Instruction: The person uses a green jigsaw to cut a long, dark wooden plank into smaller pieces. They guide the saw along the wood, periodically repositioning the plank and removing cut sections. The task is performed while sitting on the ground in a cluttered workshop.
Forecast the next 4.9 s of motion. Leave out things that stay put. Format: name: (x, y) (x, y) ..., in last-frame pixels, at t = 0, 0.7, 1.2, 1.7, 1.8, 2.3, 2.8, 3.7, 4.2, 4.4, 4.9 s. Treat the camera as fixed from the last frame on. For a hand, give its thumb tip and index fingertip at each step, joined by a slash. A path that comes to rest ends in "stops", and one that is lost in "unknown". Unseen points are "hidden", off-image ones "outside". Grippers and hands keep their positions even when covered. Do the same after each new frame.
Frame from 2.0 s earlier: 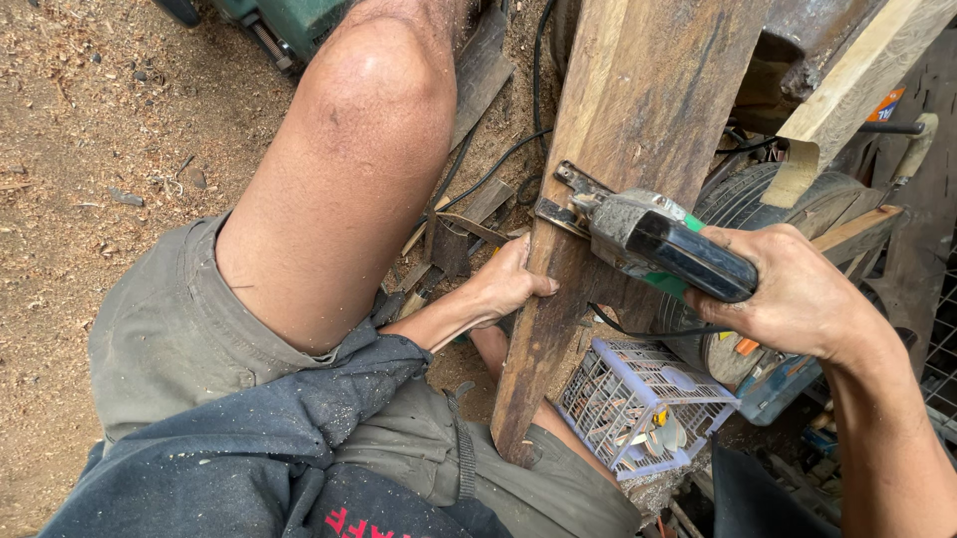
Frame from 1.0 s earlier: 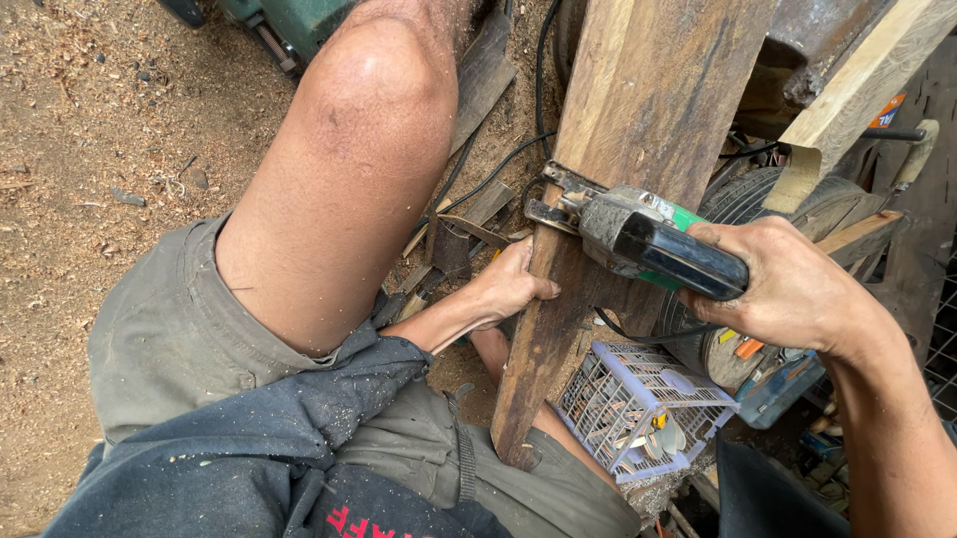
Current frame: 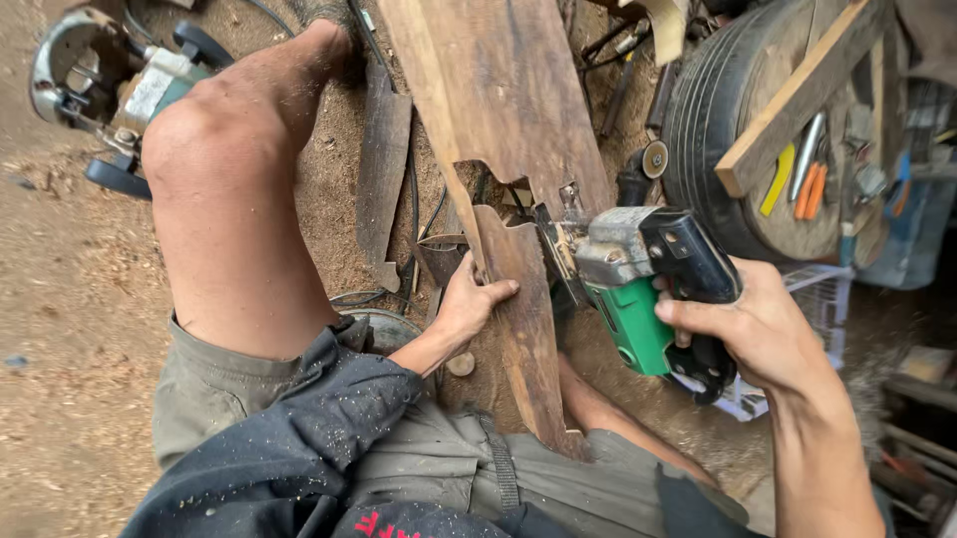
green jigsaw: (646, 291) (678, 410) (648, 387) (574, 323) (576, 302) (669, 370) (667, 362) (592, 202) (532, 226) (550, 251) (550, 251)
long dark wooden plank: (493, 90) (563, 66) outside (59, 89) (114, 132) stops
light brown blade-shaped wood piece: (522, 321) (482, 282) (482, 282) (482, 282) (482, 282) (482, 282) (476, 284) (468, 286) (526, 297) (527, 293) (526, 288)
left hand: (514, 289)/(502, 255) (509, 156)/(480, 139) outside unknown
right hand: (665, 315)/(668, 295) (637, 374)/(637, 362) (615, 323)/(616, 315) (587, 298)/(588, 290) (591, 298)/(594, 288) (589, 327)/(592, 307) (550, 306)/(540, 292) (489, 315)/(495, 302) (522, 325)/(525, 318) (523, 318)/(525, 311) (530, 304)/(530, 298)

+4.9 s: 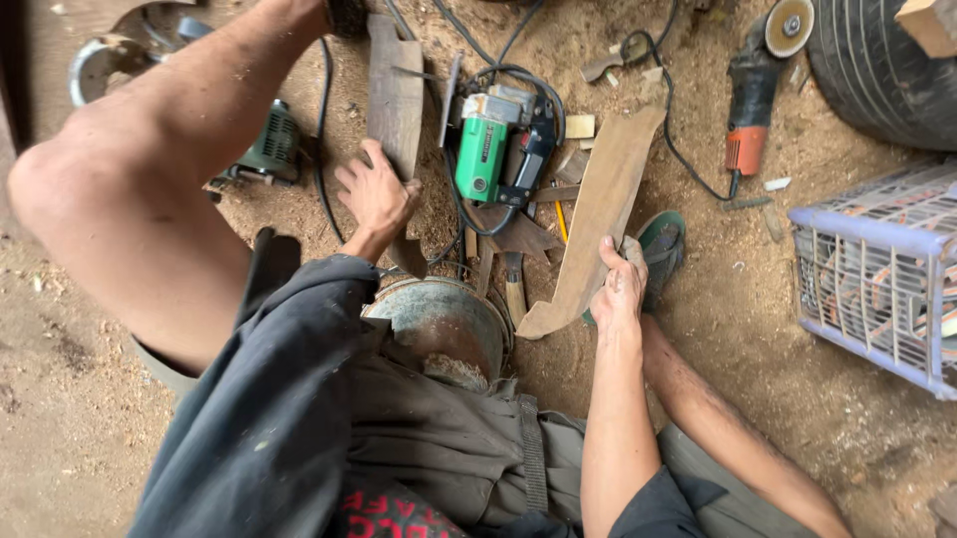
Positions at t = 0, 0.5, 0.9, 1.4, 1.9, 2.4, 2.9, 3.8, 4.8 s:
light brown blade-shaped wood piece: (601, 217) (589, 156) (842, 152) (669, 139) (619, 114) (583, 204) (600, 163) (883, 74) (436, 151)
thick grey-brown blade-shaped wood piece: (395, 127) (362, 178) (497, 162) (512, 143) (518, 74) (527, 272) (540, 172) (740, 72) (377, 144)
left hand: (415, 186)/(359, 140) (358, 232)/(389, 173) (449, 296)/(502, 176) (473, 267)/(511, 159) (487, 240)/(515, 135) (521, 176)/(517, 66) (441, 71)/(577, 4) (598, 358)/(625, 101) (276, 137)/(182, 3)
right hand: (603, 237)/(607, 229) (607, 193)/(582, 159) (690, 332)/(776, 198) (618, 313)/(637, 231) (510, 355)/(618, 222) (558, 243)/(601, 114) (585, 233)/(633, 81) (536, 288)/(577, 179) (584, 224)/(587, 220)

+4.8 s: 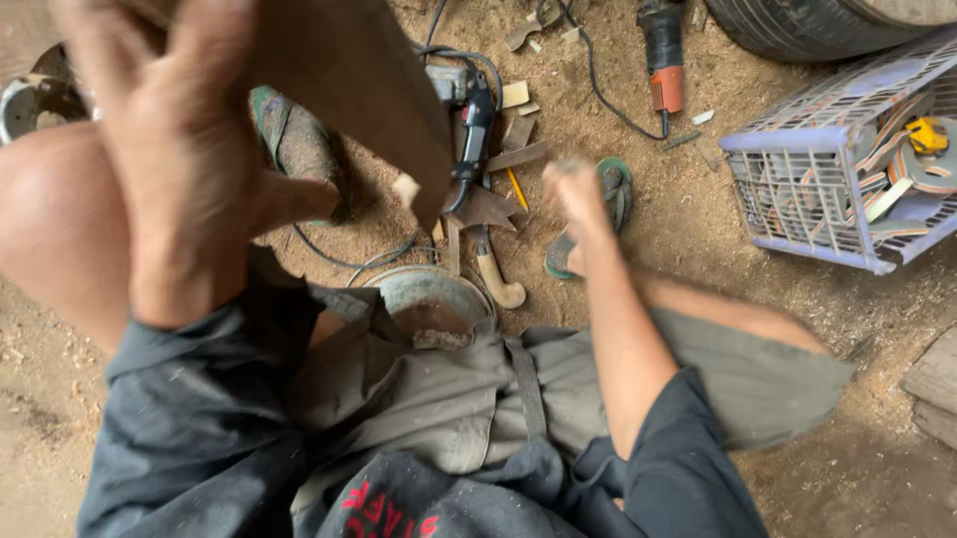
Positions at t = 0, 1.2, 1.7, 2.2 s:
light brown blade-shaped wood piece: (381, 97) (380, 95) outside outside
thick grey-brown blade-shaped wood piece: (321, 75) (339, 102) outside outside
machete with curved wooden handle: (484, 251) (623, 193) outside outside
left hand: (229, 58)/outside outside/(374, 36) outside outside
right hand: (542, 177)/(545, 174) (625, 301)/(622, 289) (487, 189)/(475, 116) (625, 93)/(679, 72)

